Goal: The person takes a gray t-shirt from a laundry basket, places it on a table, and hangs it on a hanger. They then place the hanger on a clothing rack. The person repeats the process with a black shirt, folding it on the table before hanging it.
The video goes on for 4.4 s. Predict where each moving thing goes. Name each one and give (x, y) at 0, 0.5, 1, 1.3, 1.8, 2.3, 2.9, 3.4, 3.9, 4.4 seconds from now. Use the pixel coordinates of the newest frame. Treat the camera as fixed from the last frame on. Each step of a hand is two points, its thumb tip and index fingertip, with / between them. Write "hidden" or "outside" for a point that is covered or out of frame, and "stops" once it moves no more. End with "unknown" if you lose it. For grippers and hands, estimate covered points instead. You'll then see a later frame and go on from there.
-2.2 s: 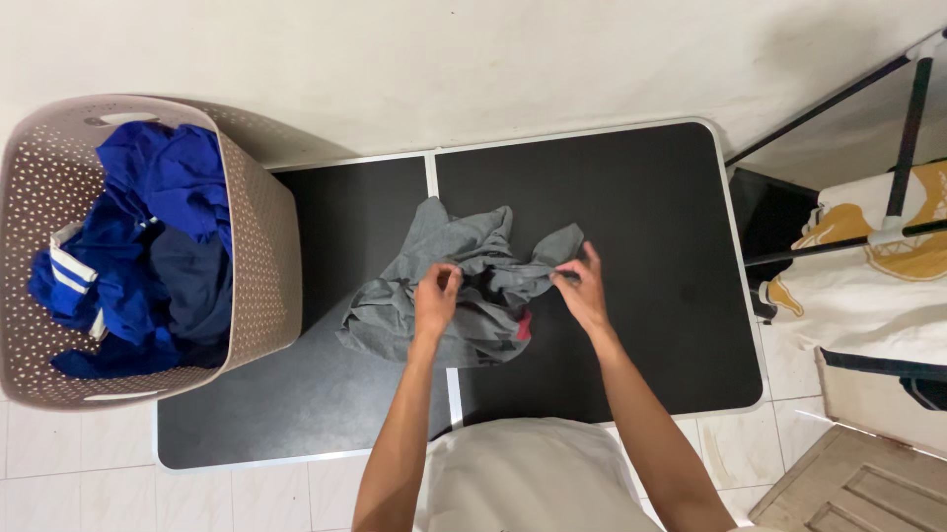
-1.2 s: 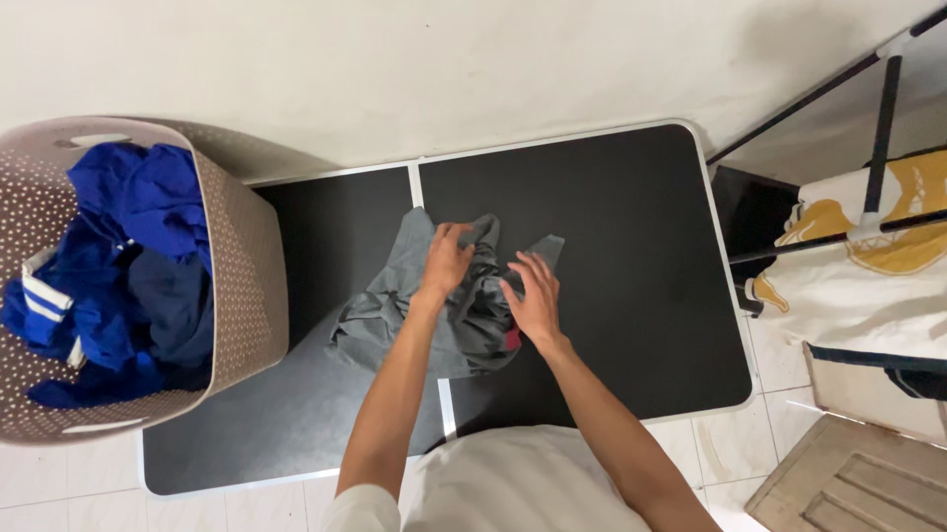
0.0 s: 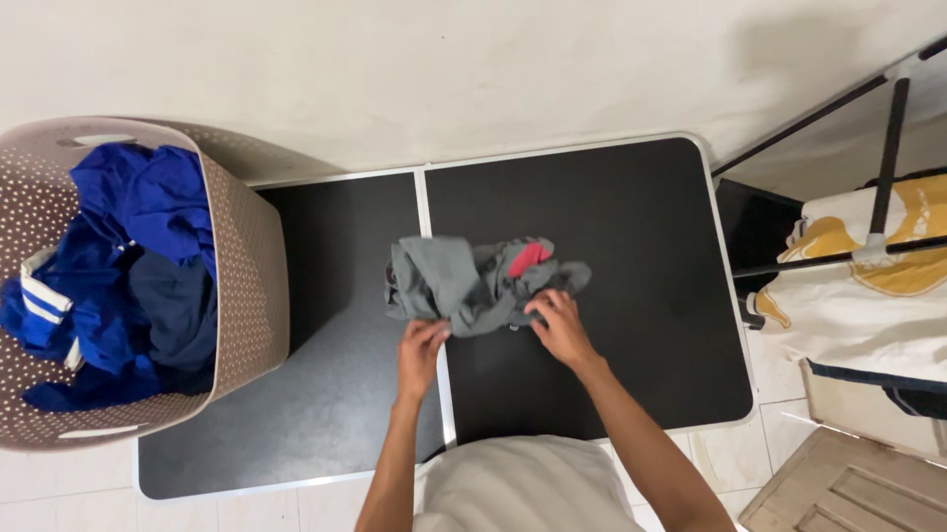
gray t-shirt with red print: (476, 284) (474, 303) (477, 305) (462, 298) (479, 320) (477, 325) (474, 328) (463, 321) stops
left hand: (447, 334)/(445, 322) (458, 330)/(450, 312) (419, 308)/(421, 305) (336, 335)/(333, 336) (477, 314)/(466, 304) (482, 296)/(476, 302) (476, 307)/(467, 304) (508, 312)/(507, 295) (497, 308)/(494, 301) (485, 285)/(480, 283)
right hand: (533, 324)/(527, 310) (506, 321)/(518, 313) (524, 310)/(530, 306) (580, 295)/(580, 293) (562, 304)/(556, 302) (576, 302)/(566, 301) (558, 306)/(577, 291) (531, 334)/(533, 314) (530, 321)/(534, 319) (535, 321)/(541, 306)

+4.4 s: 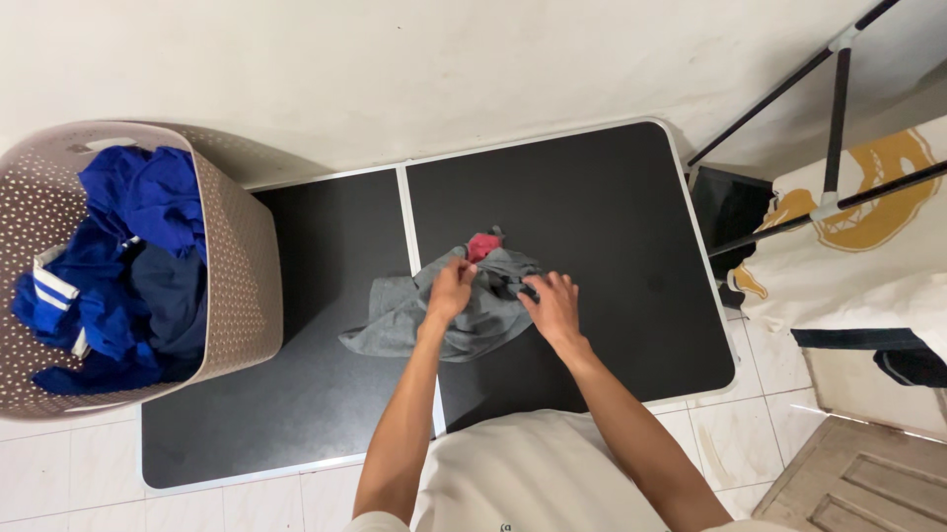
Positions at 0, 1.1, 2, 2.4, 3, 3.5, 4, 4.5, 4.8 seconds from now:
left hand: (473, 267)/(469, 266) (498, 288)/(493, 277) (472, 266)/(475, 274) (471, 273)/(464, 265) (484, 283)/(481, 277) (458, 270)/(461, 271) (451, 270)/(453, 271) (499, 292)/(498, 279) (490, 284)/(489, 283)
right hand: (521, 298)/(526, 283) (533, 282)/(530, 279) (511, 286)/(513, 278) (530, 275)/(532, 270) (523, 282)/(524, 274) (549, 258)/(545, 253) (543, 269)/(546, 262) (534, 267)/(529, 263) (548, 255)/(545, 251)

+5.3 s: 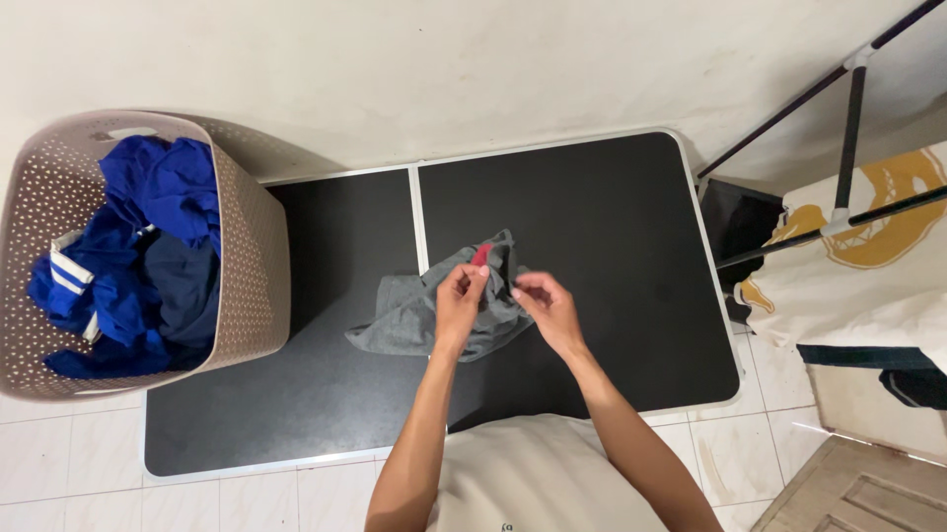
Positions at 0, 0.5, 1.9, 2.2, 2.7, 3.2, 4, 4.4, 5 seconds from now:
gray t-shirt with red print: (450, 304) (446, 303) (491, 290) (483, 263) (484, 269) (528, 269) (511, 273) stops
left hand: (483, 269)/(485, 277) (480, 286)/(480, 289) (456, 261)/(451, 260) (421, 274)/(420, 281) (417, 267)/(412, 270) (492, 310)/(485, 304) (473, 285)/(477, 279) (492, 324)/(505, 315) (476, 272)/(471, 240)
right hand: (515, 292)/(517, 282) (536, 292)/(543, 260) (535, 266)/(546, 262) (572, 222)/(582, 216) (526, 274)/(535, 273) (577, 236)/(577, 237) (540, 269)/(545, 267) (498, 266)/(511, 241) (552, 232)/(551, 231)

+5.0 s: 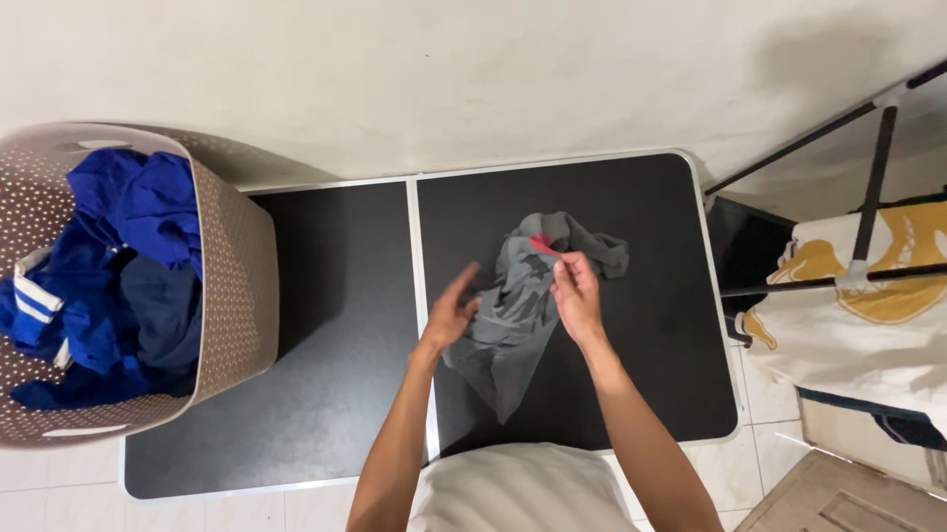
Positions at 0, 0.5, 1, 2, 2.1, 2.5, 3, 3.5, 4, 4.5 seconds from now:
gray t-shirt with red print: (518, 310) (501, 274) (491, 273) (513, 301) (514, 303) (517, 310) (488, 256) (490, 267) (491, 272) (498, 278)
left hand: (477, 304)/(472, 270) (432, 310)/(431, 306) (422, 291)/(416, 284) (455, 295)/(445, 290) (448, 282)/(442, 276) (475, 291)/(475, 285) (404, 233)/(410, 216) (451, 290)/(441, 296) (469, 321)/(456, 326) (448, 295)/(441, 303)
right hand: (559, 266)/(557, 265) (591, 264)/(589, 264) (566, 280)/(569, 284) (587, 250)/(599, 235) (572, 237)/(578, 220) (547, 237)/(550, 224) (569, 193)/(578, 191) (556, 265)/(568, 262) (554, 279)/(560, 270) (581, 262)/(588, 257)

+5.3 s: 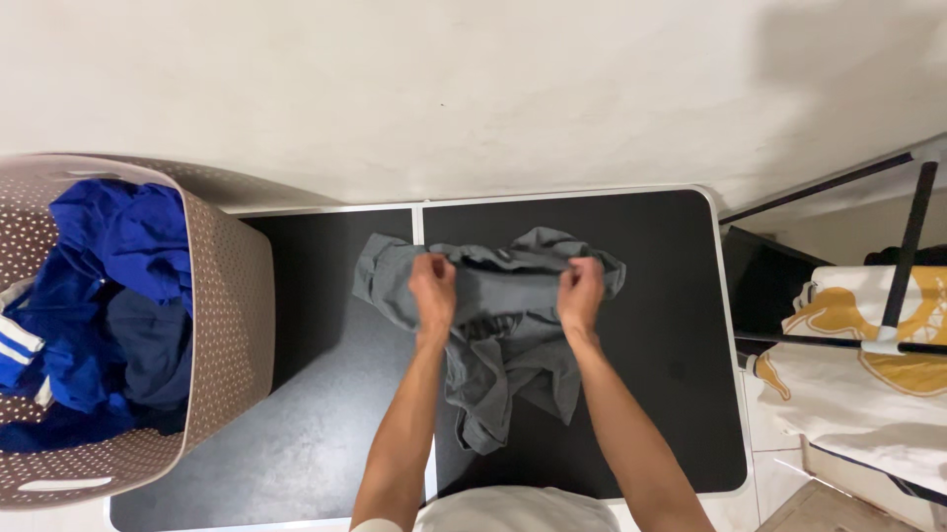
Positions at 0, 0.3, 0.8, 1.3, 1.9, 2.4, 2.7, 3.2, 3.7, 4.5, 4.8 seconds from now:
gray t-shirt with red print: (500, 318) (500, 314) (504, 314) (507, 311) (505, 311) (508, 310) (508, 326) (509, 330) (564, 353) stops
left hand: (446, 263)/(442, 262) (464, 279)/(462, 269) (480, 295)/(480, 285) (452, 257)/(447, 244) (454, 265)/(449, 253) (453, 284)/(431, 258) (417, 281)/(410, 276) (488, 379)/(485, 349) (516, 406)/(516, 387) (868, 519)/(896, 475) outside
right hand: (565, 269)/(569, 263) (557, 265)/(556, 259) (548, 274)/(548, 264) (550, 268)/(557, 250) (560, 268)/(562, 252) (559, 277)/(570, 252) (584, 275)/(593, 274) (553, 349)/(577, 330) (589, 398)/(602, 387) outside outside

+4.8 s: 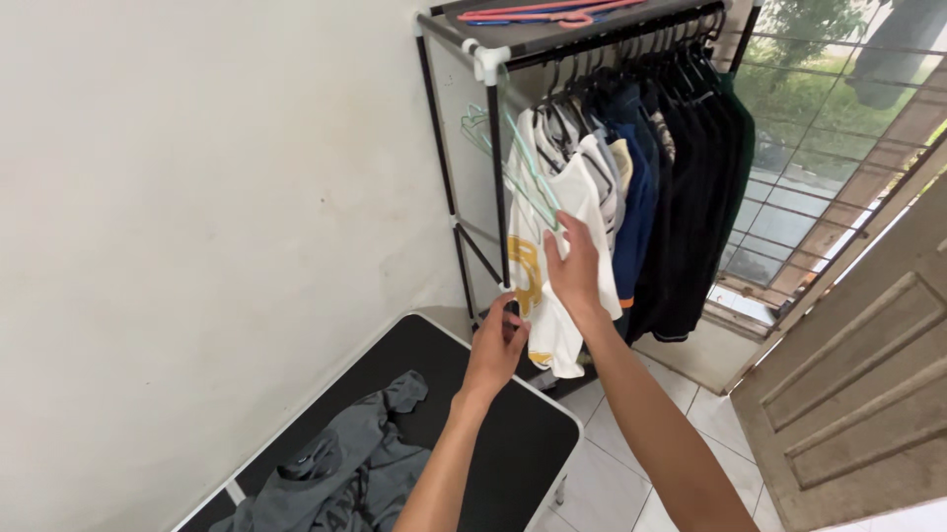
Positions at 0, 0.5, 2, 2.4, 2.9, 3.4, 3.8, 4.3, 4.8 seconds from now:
mint green wire hanger: (518, 166) (525, 155) (573, 178) (586, 248) (610, 307) (553, 361) (500, 436) (445, 501) (381, 492)
left hand: (526, 327)/(513, 295) (548, 281)/(533, 248) (571, 299)/(558, 267) (556, 295)/(541, 269) (560, 302)/(547, 272) (505, 359)/(515, 337) (456, 446)/(459, 428) (410, 528)/(406, 513) outside
right hand: (548, 234)/(558, 214) (547, 202)/(553, 185) (605, 235)/(603, 224) (648, 284)/(652, 282) (706, 331)/(705, 331) (638, 347)/(638, 342) (510, 404)/(504, 383) (418, 481)/(418, 474) (360, 472)/(367, 472)

